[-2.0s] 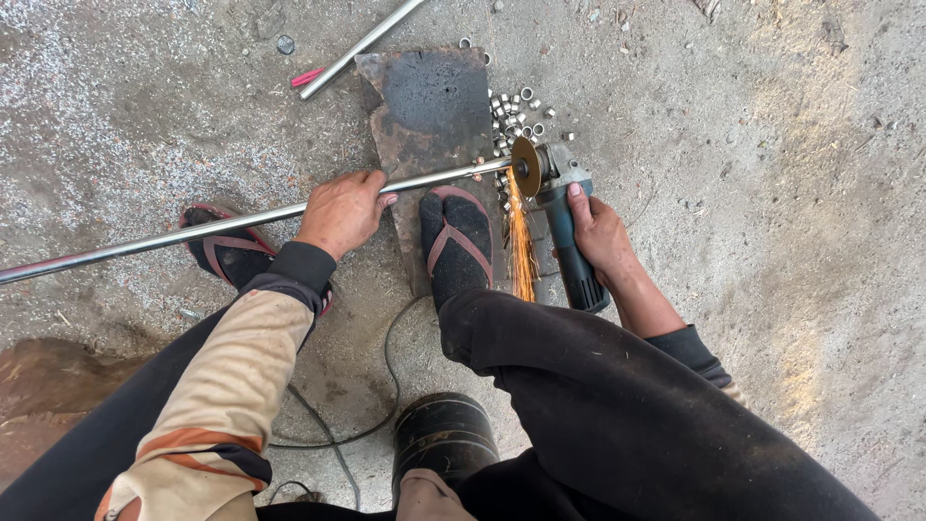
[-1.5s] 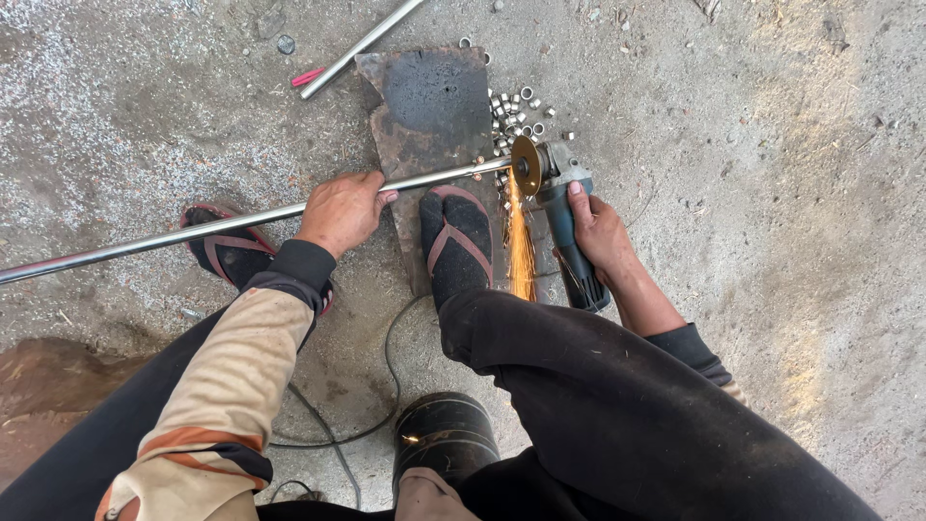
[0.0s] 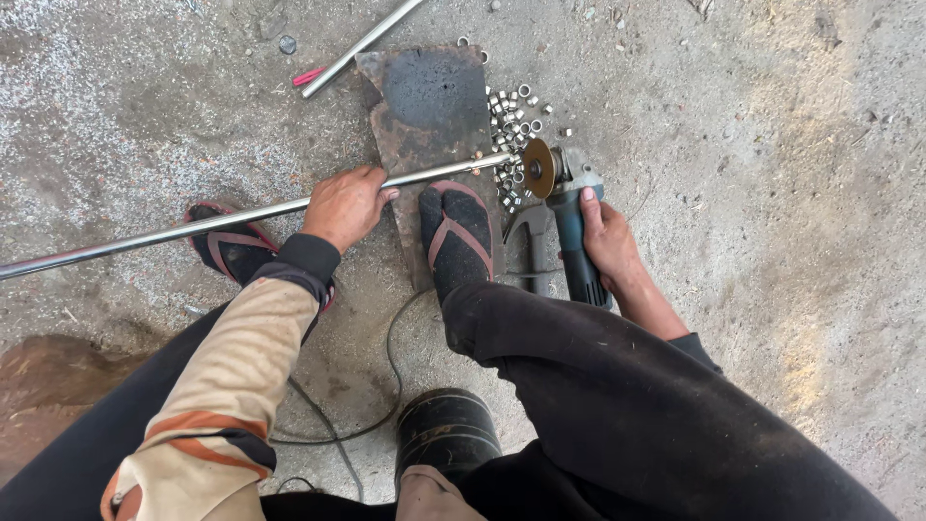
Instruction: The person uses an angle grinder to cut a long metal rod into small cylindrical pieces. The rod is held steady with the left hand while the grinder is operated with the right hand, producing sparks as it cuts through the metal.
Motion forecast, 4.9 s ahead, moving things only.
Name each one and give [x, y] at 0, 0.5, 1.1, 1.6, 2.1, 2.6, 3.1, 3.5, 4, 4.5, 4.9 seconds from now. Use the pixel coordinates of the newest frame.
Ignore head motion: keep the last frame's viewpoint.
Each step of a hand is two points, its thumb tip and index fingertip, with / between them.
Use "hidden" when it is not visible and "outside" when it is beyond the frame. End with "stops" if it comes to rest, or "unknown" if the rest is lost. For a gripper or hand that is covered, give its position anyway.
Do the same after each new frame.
angle grinder: [570, 219] [618, 198] [663, 214] [700, 264] [671, 278] [608, 210] [568, 214] [568, 211] [563, 221] [568, 208] [563, 207]
long metal rod: [260, 213] [317, 210] [317, 210] [277, 202] [273, 219] [297, 233] [301, 217] [291, 214] [295, 226] [273, 220] [278, 216]
left hand: [395, 194]/[377, 187] [354, 174]/[335, 137] [354, 186]/[334, 167] [340, 202]/[318, 187] [352, 211]/[322, 202] [359, 220]/[328, 211] [354, 202]/[318, 208] [357, 196]/[317, 207] [374, 209]/[348, 206] [366, 194]/[342, 200] [365, 188]/[340, 194]
right hand: [589, 191]/[572, 215] [657, 180]/[615, 200] [713, 231]/[637, 222] [752, 280]/[670, 267] [736, 288]/[647, 267] [650, 186]/[607, 205] [590, 194]/[572, 219] [591, 190]/[571, 215] [589, 202]/[569, 231] [595, 190]/[572, 216] [588, 189]/[571, 215]

